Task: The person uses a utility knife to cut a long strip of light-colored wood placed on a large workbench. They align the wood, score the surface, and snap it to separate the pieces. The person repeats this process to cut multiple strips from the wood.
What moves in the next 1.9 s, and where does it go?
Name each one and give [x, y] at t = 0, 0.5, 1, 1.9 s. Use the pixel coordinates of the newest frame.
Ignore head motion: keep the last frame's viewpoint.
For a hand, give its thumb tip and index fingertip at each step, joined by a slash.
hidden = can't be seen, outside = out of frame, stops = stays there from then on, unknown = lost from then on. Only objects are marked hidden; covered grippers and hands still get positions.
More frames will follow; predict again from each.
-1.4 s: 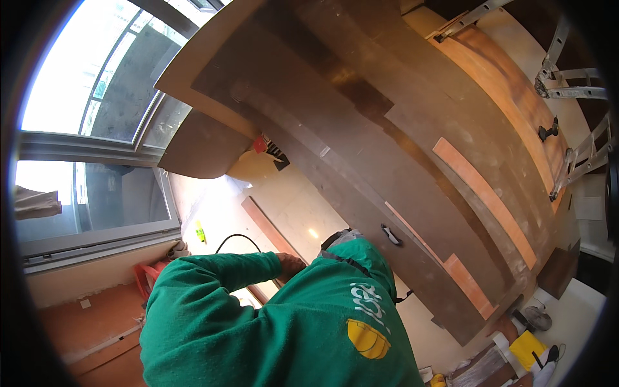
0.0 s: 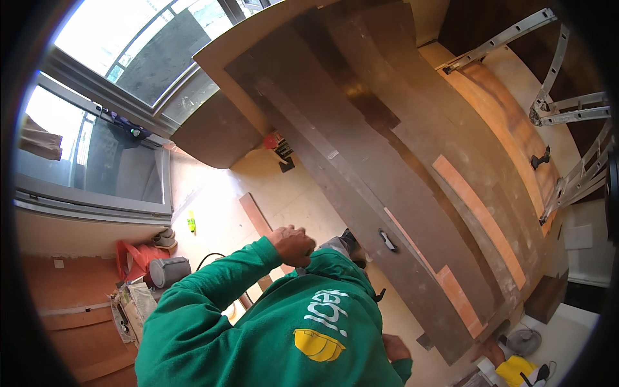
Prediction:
green tape measure: hidden [380, 266] [311, 186] [322, 168]
left hand: [307, 262]/[306, 255] [375, 282]/[398, 242] [297, 200]/[321, 164] [302, 91]/[302, 101]
right hand: [375, 341]/[374, 335] [381, 272]/[394, 242] [309, 186]/[323, 176] [319, 181]/[330, 178]

